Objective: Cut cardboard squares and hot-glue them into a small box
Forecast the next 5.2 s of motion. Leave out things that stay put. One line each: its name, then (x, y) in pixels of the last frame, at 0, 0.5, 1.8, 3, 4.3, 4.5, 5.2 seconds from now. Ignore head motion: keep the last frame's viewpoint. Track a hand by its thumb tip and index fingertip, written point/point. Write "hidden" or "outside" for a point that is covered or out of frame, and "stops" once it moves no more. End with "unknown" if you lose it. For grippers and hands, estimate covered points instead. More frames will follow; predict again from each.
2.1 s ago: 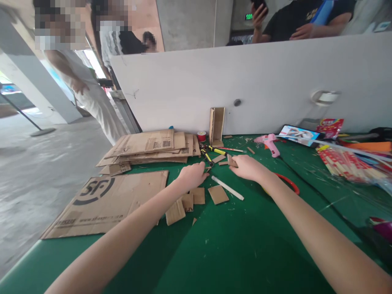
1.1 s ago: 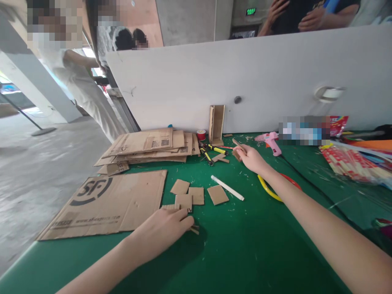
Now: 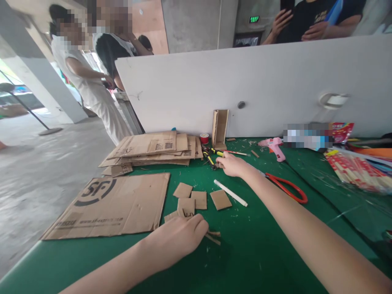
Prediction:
bunch of cardboard scraps: (219, 164) (225, 164) (246, 145) (230, 142) hidden hidden (210, 128)
thin cardboard strips: (213, 237) (205, 262) (198, 159) (204, 162) (207, 170) (206, 174) (204, 167)
left hand: (191, 230)/(198, 235) (205, 248)/(225, 235) (196, 160)/(195, 157) (199, 158)/(199, 160) (201, 166)/(208, 161) (202, 170)/(205, 169) (203, 164)/(202, 166)
right hand: (224, 167)/(219, 165) (232, 166)/(225, 162) (248, 149)/(245, 147) (227, 144)/(227, 141) (200, 148)/(200, 144) (200, 148)/(200, 143) (208, 133)/(206, 127)

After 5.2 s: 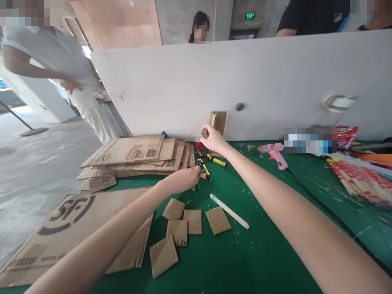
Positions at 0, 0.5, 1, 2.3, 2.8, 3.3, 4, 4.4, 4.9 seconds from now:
bunch of cardboard scraps: (205, 133) (237, 135) (240, 149) (303, 268) hidden hidden hidden hidden hidden
left hand: (198, 175)/(196, 176) (206, 147)/(204, 146) (208, 150)/(204, 148) unknown
right hand: (203, 139)/(201, 132) (229, 144)/(225, 131) (235, 157)/(227, 144) (284, 260)/(259, 250) unknown

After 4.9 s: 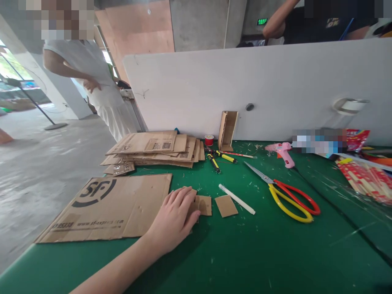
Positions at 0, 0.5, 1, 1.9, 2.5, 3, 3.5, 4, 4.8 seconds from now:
plain cardboard square: (226, 206) (226, 206) (228, 198) (238, 187) (231, 195) (232, 195) (238, 194) (236, 201) (226, 212)
creased cardboard square: (205, 205) (205, 205) (215, 198) (227, 186) stops
cardboard square with black print: (193, 212) (193, 212) (207, 199) (203, 197) (203, 197) (203, 197) (207, 196) stops
plain cardboard square: (187, 193) (187, 193) (194, 190) (210, 185) (210, 181) stops
ribbed cardboard square: hidden (184, 218) (190, 201) (199, 176) (197, 185) (194, 187) (193, 189) (193, 191) (204, 179)
white marker pen: (237, 199) (237, 199) (235, 184) (244, 191) (255, 199) stops
left hand: (196, 210)/(198, 195) (185, 227)/(185, 211) (207, 204)/(211, 188) (203, 182)/(204, 170) (199, 179)/(199, 173) (200, 191)/(196, 181) (210, 202)/(212, 184) (195, 202)/(197, 183) (204, 179)/(204, 175)

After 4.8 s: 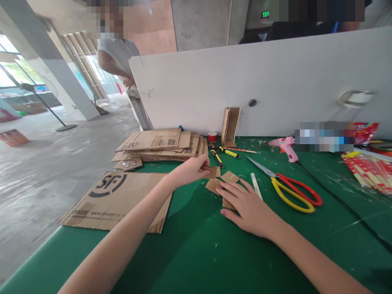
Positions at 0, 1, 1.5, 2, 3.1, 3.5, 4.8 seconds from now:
pink hot glue gun: (285, 145) (285, 145) (282, 141) (286, 147) (233, 194) (236, 196) (236, 198)
cardboard square with black print: (214, 186) (214, 186) (214, 186) (214, 192) (217, 198) stops
left hand: (208, 172)/(207, 168) (208, 172)/(211, 168) (210, 185)/(208, 184) (224, 219)/(221, 202) (218, 226)/(211, 205) (199, 196)/(197, 195) (202, 205)/(202, 206)
right hand: (223, 211)/(217, 191) (282, 153)/(297, 157) (282, 146)/(284, 148) (269, 152)/(267, 155) (231, 203)/(240, 215) (232, 203)/(243, 217) (231, 208)/(239, 220)

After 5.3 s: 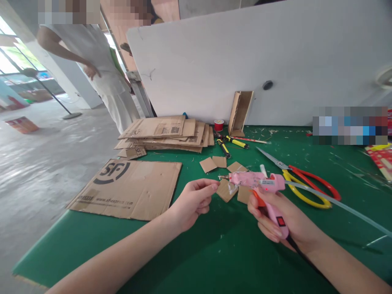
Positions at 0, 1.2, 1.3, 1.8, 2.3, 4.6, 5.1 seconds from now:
pink hot glue gun: (260, 186) (260, 187) (264, 183) (279, 177) (262, 182) (281, 174) (273, 177)
left hand: (221, 184)/(218, 187) (217, 186)/(211, 192) (219, 186)/(213, 193) unknown
right hand: (256, 186)/(257, 207) (254, 189)/(255, 210) (258, 186)/(258, 206) (265, 182)/(264, 199) (251, 189)/(258, 203) (267, 178)/(265, 192) (260, 182)/(256, 186)

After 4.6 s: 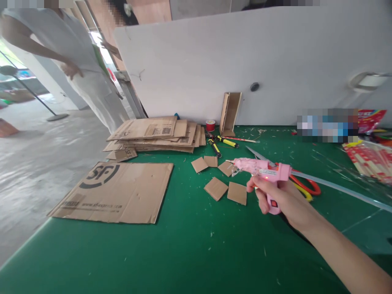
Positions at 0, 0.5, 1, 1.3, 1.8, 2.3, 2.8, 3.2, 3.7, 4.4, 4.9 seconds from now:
pink hot glue gun: (265, 171) (258, 174) (254, 176) (246, 180) (240, 175) (234, 184) (231, 183) (229, 180) (226, 182) (227, 183) (228, 185)
right hand: (252, 175)/(251, 189) (246, 180)/(243, 184) (243, 182)/(243, 191) (238, 185)/(240, 196) (234, 182)/(242, 196) (228, 191)/(237, 202) (227, 191)/(232, 199) (225, 189)/(214, 185) (223, 190)/(212, 187) (224, 192)/(213, 189) (227, 194)/(217, 193)

